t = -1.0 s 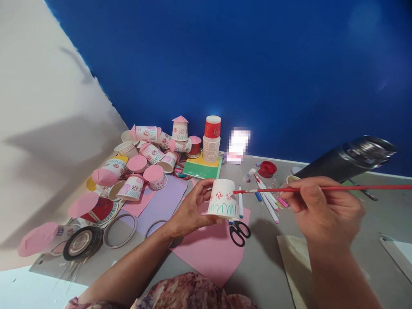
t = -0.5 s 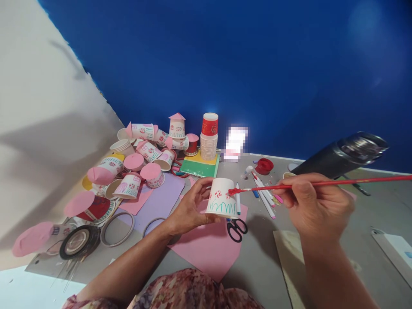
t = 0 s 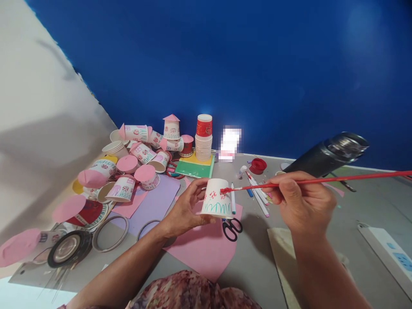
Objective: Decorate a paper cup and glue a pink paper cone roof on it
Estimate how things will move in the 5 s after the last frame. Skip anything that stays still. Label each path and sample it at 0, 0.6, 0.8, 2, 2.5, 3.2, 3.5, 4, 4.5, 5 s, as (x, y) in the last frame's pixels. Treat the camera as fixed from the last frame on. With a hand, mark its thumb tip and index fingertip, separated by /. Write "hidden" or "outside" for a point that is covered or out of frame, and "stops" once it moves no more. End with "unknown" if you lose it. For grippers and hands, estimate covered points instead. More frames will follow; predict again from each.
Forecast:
long red paintbrush: (306, 181) (304, 181) (310, 182) (305, 181) (307, 179) (286, 218) (250, 218) (257, 210) (291, 178) (291, 188)
left hand: (216, 225)/(212, 183) (216, 227)/(212, 182) (217, 227)/(212, 182) (216, 230)/(213, 184) (216, 231)/(213, 184) (218, 225)/(209, 183) (218, 227)/(208, 179) (211, 221)/(213, 180) (205, 215)/(207, 178) (207, 216)/(208, 179)
right hand: (280, 177)/(272, 183) (281, 176)/(274, 182) (286, 175)/(278, 183) (283, 176)/(276, 184) (283, 175)/(276, 182) (242, 204)/(243, 177) (223, 219)/(224, 181) (235, 203)/(232, 176) (271, 174)/(267, 177) (265, 188)/(260, 187)

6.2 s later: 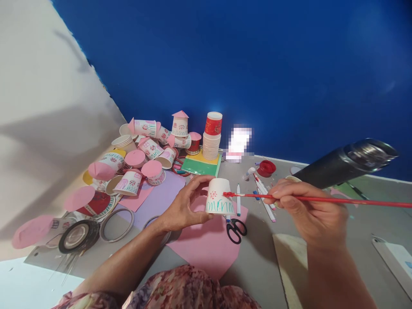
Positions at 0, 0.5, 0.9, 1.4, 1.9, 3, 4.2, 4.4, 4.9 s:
long red paintbrush: (312, 199) (313, 200) (312, 200) (314, 201) (314, 201) (314, 188) (314, 191) stops
right hand: (281, 196)/(275, 198) (281, 197)/(275, 199) (279, 197)/(273, 199) (279, 197)/(275, 199) (279, 198)/(274, 200) (279, 185)/(277, 190) (279, 190)/(277, 195) (277, 190)/(276, 195) (275, 191)/(275, 197)

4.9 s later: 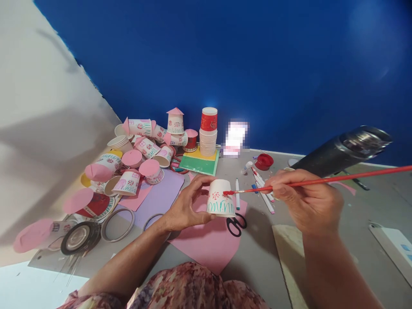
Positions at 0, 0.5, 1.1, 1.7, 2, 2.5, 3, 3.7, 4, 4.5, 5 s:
long red paintbrush: (308, 182) (308, 184) (315, 184) (312, 182) (313, 181) (320, 182) (314, 182) (315, 185) (313, 184) (323, 182) (329, 180)
right hand: (271, 183)/(271, 189) (271, 185)/(271, 192) (275, 184)/(276, 190) (274, 183)/(273, 189) (275, 181)/(275, 188) (282, 180)/(281, 185) (277, 181)/(276, 188) (278, 184)/(277, 191) (277, 186)/(277, 191) (286, 181)/(284, 185) (290, 177)/(287, 182)

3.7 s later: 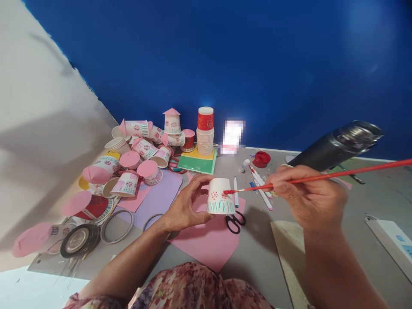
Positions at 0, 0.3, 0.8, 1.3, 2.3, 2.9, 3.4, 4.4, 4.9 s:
long red paintbrush: (307, 179) (306, 179) (315, 177) (320, 175) (310, 179) (311, 180) (312, 179) (316, 177) (321, 178)
right hand: (272, 180)/(272, 187) (272, 182)/(271, 187) (280, 176)/(279, 181) (284, 173)/(281, 178) (274, 179)/(272, 185) (275, 181)/(272, 187) (275, 179)/(273, 186) (279, 178)/(278, 184) (280, 179)/(279, 185)

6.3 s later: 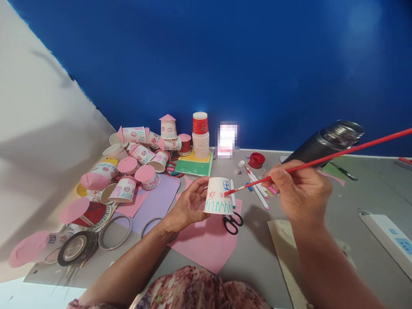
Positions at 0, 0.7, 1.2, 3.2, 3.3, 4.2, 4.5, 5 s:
long red paintbrush: (296, 168) (299, 169) (295, 168) (286, 173) (288, 173) (294, 142) (295, 136) (270, 132)
left hand: (216, 217)/(214, 181) (216, 219)/(214, 181) (216, 219)/(214, 182) (214, 223)/(213, 184) (214, 223)/(213, 184) (210, 217)/(209, 182) (211, 209)/(210, 182) (209, 203)/(209, 181)

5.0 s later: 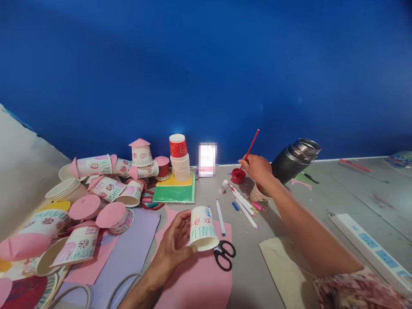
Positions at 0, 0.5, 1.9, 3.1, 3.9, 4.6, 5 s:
white paper cup with painted flowers and grass: (203, 228) (204, 230) (203, 230) (193, 228) (192, 231) stops
long red paintbrush: (248, 150) (249, 150) (253, 154) (277, 219) (268, 217) stops
left hand: (199, 247)/(195, 213) (202, 250)/(199, 216) (199, 243)/(196, 212) (194, 255)/(184, 205) (194, 257)/(184, 209) (197, 261)/(186, 210) (196, 261)/(186, 212)
right hand: (241, 160)/(242, 164) (241, 159)/(241, 162) (244, 161)/(246, 163) (270, 213)/(261, 214) (246, 218)/(241, 219) (244, 215)/(239, 218) (245, 215)/(240, 218)

